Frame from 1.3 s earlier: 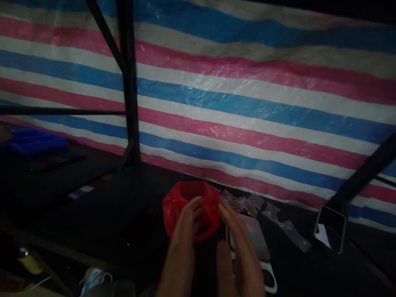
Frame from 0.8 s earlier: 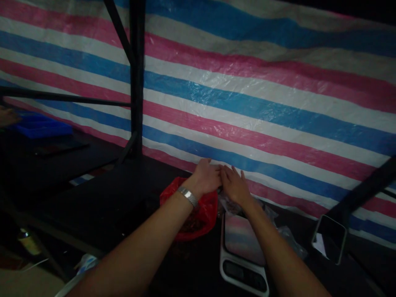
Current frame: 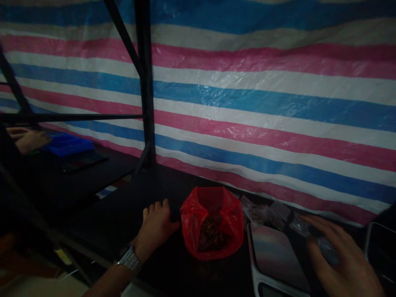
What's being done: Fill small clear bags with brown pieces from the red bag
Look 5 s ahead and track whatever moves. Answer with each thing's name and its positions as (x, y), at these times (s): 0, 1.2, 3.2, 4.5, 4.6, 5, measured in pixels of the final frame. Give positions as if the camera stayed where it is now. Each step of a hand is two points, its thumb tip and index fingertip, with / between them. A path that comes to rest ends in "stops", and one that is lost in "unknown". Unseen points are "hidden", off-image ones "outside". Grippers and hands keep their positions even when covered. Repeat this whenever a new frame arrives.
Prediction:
small clear scoop cup: hidden hidden (204, 224) (217, 217) stops
left hand: (175, 219)/(166, 201) (203, 213)/(209, 206) (197, 232)/(209, 215) (152, 235)/(148, 217) (151, 239)/(146, 220) (150, 236)/(139, 219)
right hand: (307, 235)/(297, 218) (301, 252)/(286, 240) (207, 234)/(200, 227) (223, 221)/(211, 215) stops

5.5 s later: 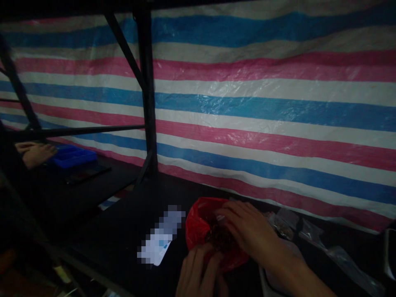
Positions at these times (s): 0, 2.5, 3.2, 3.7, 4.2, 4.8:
small clear scoop cup: (220, 218) (227, 227) (225, 232) (226, 232) (221, 229) (222, 230)
left hand: (210, 262)/(224, 250) (158, 258)/(152, 238) (161, 235)/(158, 222) (148, 225)/(163, 220) (151, 223)/(165, 221) (157, 216)/(167, 219)
right hand: (227, 223)/(215, 218) (232, 231)/(222, 222) (230, 235)/(218, 227) (232, 232)/(220, 227) (232, 229)/(218, 224) (229, 230)/(217, 226)

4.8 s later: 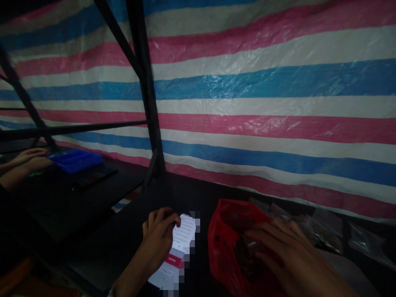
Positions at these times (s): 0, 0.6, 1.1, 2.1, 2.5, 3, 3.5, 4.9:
small clear scoop cup: (251, 245) (252, 244) (255, 244) (255, 243) (256, 243) (255, 242) (245, 230) (268, 228)
left hand: (168, 224)/(180, 227) (168, 227)/(181, 226) (165, 230)/(178, 225) (163, 233)/(176, 227) (167, 255)/(180, 240) (168, 253)/(181, 231) (233, 282)/(250, 265) (244, 272)/(234, 261)
right hand: (262, 246)/(245, 239) (263, 244)/(245, 237) (267, 244)/(248, 237) (272, 241)/(250, 235) (270, 243)/(250, 237) (268, 244)/(248, 235) (258, 240)/(240, 234) (277, 230)/(258, 223)

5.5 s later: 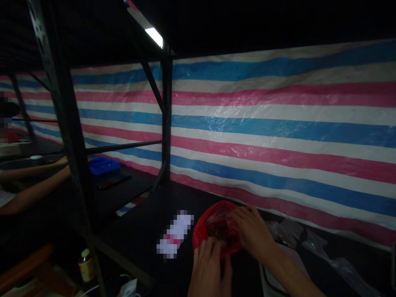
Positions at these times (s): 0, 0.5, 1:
left hand: (221, 253)/(228, 246) (233, 220)/(233, 218) (252, 256)/(252, 241)
right hand: (236, 225)/(224, 221) (234, 234)/(229, 219) (324, 250)/(312, 244)

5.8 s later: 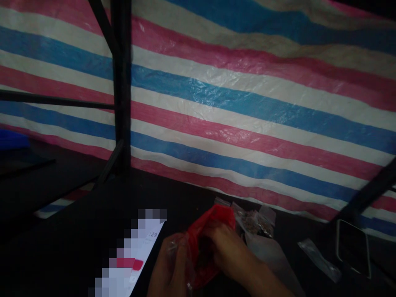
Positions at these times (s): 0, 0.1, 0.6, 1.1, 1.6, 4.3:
red plastic bag of brown pieces: (209, 241) (209, 240) (205, 239) (202, 228) (202, 228) (205, 236)
small clear zip bag: (181, 260) (180, 256) (174, 245) (194, 242) (211, 239) hidden
small clear scoop cup: hidden hidden (209, 244) (224, 222) (214, 228) hidden
left hand: (184, 235)/(186, 237) (182, 234)/(185, 236) (177, 225)/(175, 221) unknown
right hand: (216, 248)/(195, 239) (214, 250)/(192, 240) (208, 251)/(198, 238) (223, 237)/(216, 219) (231, 237)/(201, 222) (218, 241)/(204, 229)

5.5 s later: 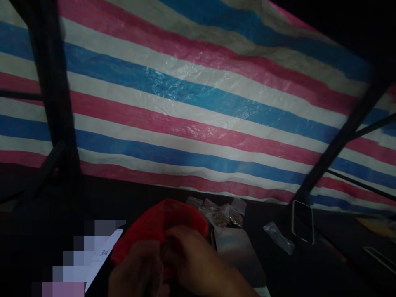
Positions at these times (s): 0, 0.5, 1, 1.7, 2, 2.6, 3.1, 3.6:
red plastic bag of brown pieces: (162, 232) (168, 246) (165, 240) (168, 235) (166, 235) (173, 235) (165, 230) (165, 230)
small clear zip bag: hidden (137, 250) (139, 257) (140, 269) (135, 266) (143, 260) (156, 265) hidden
right hand: (167, 259)/(154, 244) (181, 261)/(162, 250) (192, 248)/(175, 241) (190, 251)/(177, 247) (194, 250)/(178, 241) (182, 257)/(169, 245) (173, 265)/(158, 245) (164, 287)/(150, 255)

